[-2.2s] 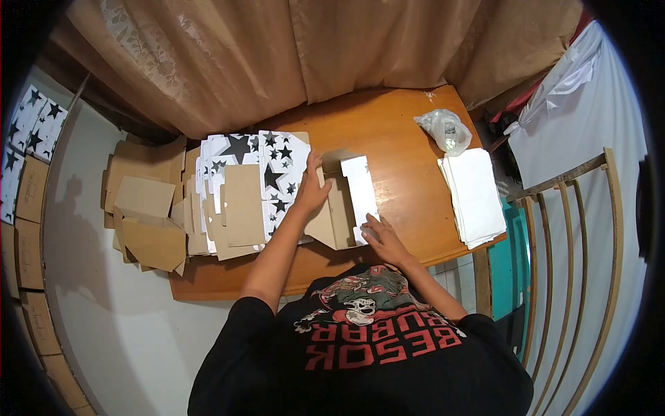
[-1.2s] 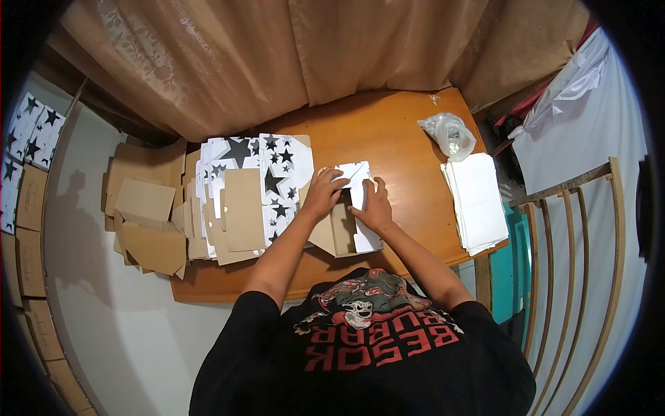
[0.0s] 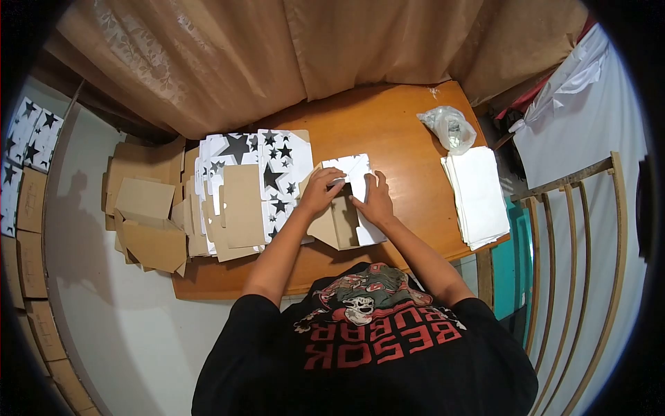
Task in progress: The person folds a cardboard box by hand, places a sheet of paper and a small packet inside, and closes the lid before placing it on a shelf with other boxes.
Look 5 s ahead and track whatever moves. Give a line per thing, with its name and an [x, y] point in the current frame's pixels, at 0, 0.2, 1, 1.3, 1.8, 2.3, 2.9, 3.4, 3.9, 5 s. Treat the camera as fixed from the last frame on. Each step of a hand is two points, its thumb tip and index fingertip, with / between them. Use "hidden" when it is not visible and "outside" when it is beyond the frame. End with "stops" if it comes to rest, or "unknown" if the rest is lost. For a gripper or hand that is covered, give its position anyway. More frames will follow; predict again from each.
left hand: [343, 186]/[345, 178] [343, 223]/[346, 199] [346, 227]/[338, 223] [345, 229]/[335, 225] [340, 219]/[332, 202] [335, 224]/[325, 191] [348, 230]/[346, 196] [347, 231]/[345, 201] [346, 232]/[342, 205] [349, 216]/[326, 198]
right hand: [353, 199]/[369, 175] [358, 203]/[374, 179] [352, 213]/[370, 185] [351, 214]/[368, 184] [356, 213]/[372, 185] [354, 213]/[371, 185] [350, 215]/[363, 187] [350, 213]/[360, 187] [350, 213]/[361, 189] [357, 216]/[373, 200]

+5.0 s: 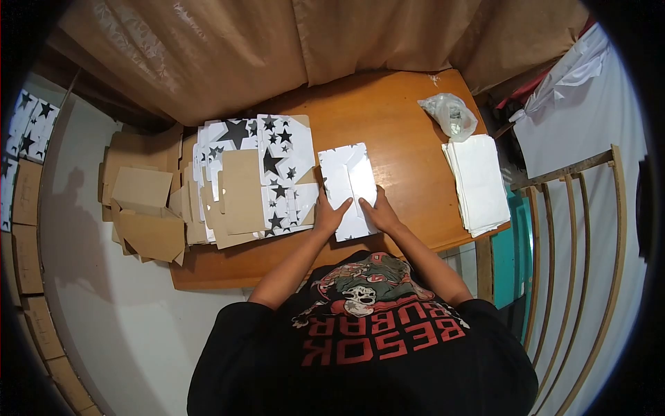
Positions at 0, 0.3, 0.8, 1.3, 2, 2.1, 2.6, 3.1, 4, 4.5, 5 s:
star-patterned cardboard box: [348, 191] [350, 193] [363, 182] [366, 186] [380, 186] [383, 184] [369, 170] [355, 175] [373, 182] [366, 180] [367, 176]
left hand: [350, 201]/[327, 183] [325, 206]/[329, 203] [347, 196]/[332, 187] [372, 208]/[365, 186] [396, 219]/[396, 193] [398, 216]/[401, 189] [385, 220]/[394, 199] [364, 223]/[383, 202] [345, 222]/[358, 213] [342, 221]/[344, 217] [331, 216]/[323, 202]
right hand: [359, 201]/[374, 185] [366, 207]/[379, 195] [383, 195]/[390, 190] [387, 198]/[379, 198] [418, 184]/[400, 184] [418, 184]/[401, 184] [406, 186]/[385, 192] [404, 187]/[390, 195] [409, 204]/[417, 181] [410, 198]/[410, 174] [405, 201]/[409, 187]

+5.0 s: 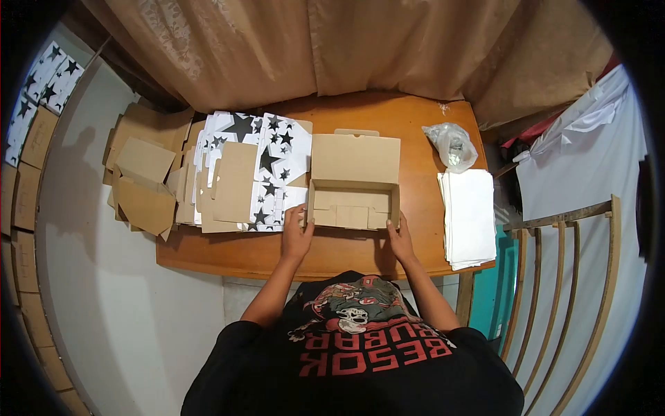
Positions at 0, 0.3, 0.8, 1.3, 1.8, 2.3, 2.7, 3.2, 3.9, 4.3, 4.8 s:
left hand: [312, 222]/[306, 207] [312, 221]/[306, 203] [312, 220]/[306, 195] [313, 222]/[307, 204] [319, 226]/[312, 206] [316, 222]/[312, 202] [312, 222]/[311, 202] [313, 205]/[306, 183] [312, 186]/[310, 180] [312, 191]/[309, 183] [326, 217]/[325, 208]
right hand: [388, 222]/[395, 209] [383, 224]/[400, 210] [388, 226]/[406, 209] [388, 227]/[398, 209] [389, 230]/[396, 208] [393, 224]/[396, 210] [394, 220]/[397, 208] [394, 203]/[404, 190] [394, 189]/[397, 193] [395, 192]/[399, 193] [394, 212]/[402, 200]

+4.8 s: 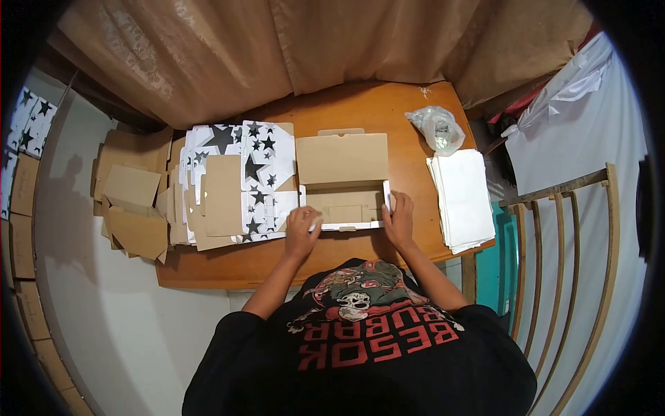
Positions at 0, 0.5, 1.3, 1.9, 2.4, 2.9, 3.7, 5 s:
left hand: [318, 220]/[316, 210] [331, 236]/[328, 233] [429, 226]/[431, 225] [433, 225]/[434, 226] [432, 233]/[433, 232] [440, 228]/[439, 229] [451, 217]/[448, 225] [436, 207]/[437, 213]
right hand: [386, 206]/[393, 192] [380, 238]/[380, 230] [447, 226]/[461, 213] [451, 226]/[461, 215] [454, 229]/[462, 220] [467, 220]/[467, 221] [463, 228]/[466, 227] [486, 224]/[486, 227]

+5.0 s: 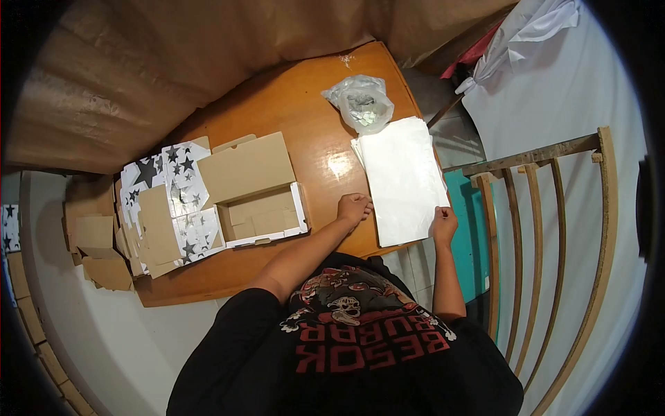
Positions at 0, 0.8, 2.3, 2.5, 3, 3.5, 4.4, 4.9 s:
white paper sheet: [402, 183] [401, 185] [398, 189] [403, 190] [393, 191] [383, 203] [289, 195] [256, 196]
left hand: [368, 196]/[371, 202] [365, 193]/[368, 198] [380, 196]/[378, 199] [382, 197]/[379, 198] [380, 204]/[382, 210] [376, 219]/[383, 216] [264, 213]/[266, 205] [226, 218]/[213, 203]
right hand: [438, 207]/[438, 209] [435, 207]/[433, 211] [412, 201]/[415, 195] [417, 205]/[419, 200] [394, 213]/[396, 207] [371, 234]/[374, 222] [324, 217]/[326, 207] [279, 216]/[279, 209]

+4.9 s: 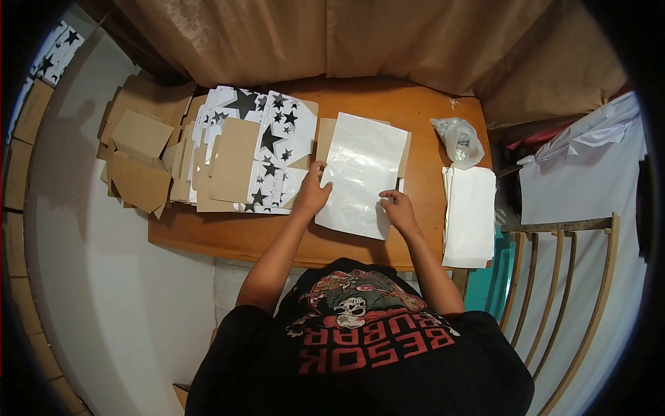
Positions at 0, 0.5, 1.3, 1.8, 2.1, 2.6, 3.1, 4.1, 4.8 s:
white paper sheet: [362, 176] [358, 180] [356, 190] [359, 186] [355, 189] [361, 180] [357, 175] [359, 174] [368, 172]
left hand: [330, 182]/[322, 163] [339, 183]/[337, 173] [349, 191]/[347, 181] [348, 199]/[349, 191] [354, 191]/[353, 184] [361, 184]/[361, 179] [338, 165]/[343, 149] [355, 176]/[362, 168] [379, 198]/[383, 196]
right hand: [382, 201]/[381, 196] [384, 192]/[390, 178] [363, 194]/[372, 178] [377, 178]/[383, 161] [381, 178]/[384, 163] [374, 173]/[382, 155] [380, 169]/[387, 153] [408, 182]/[408, 175] [447, 182]/[446, 180]

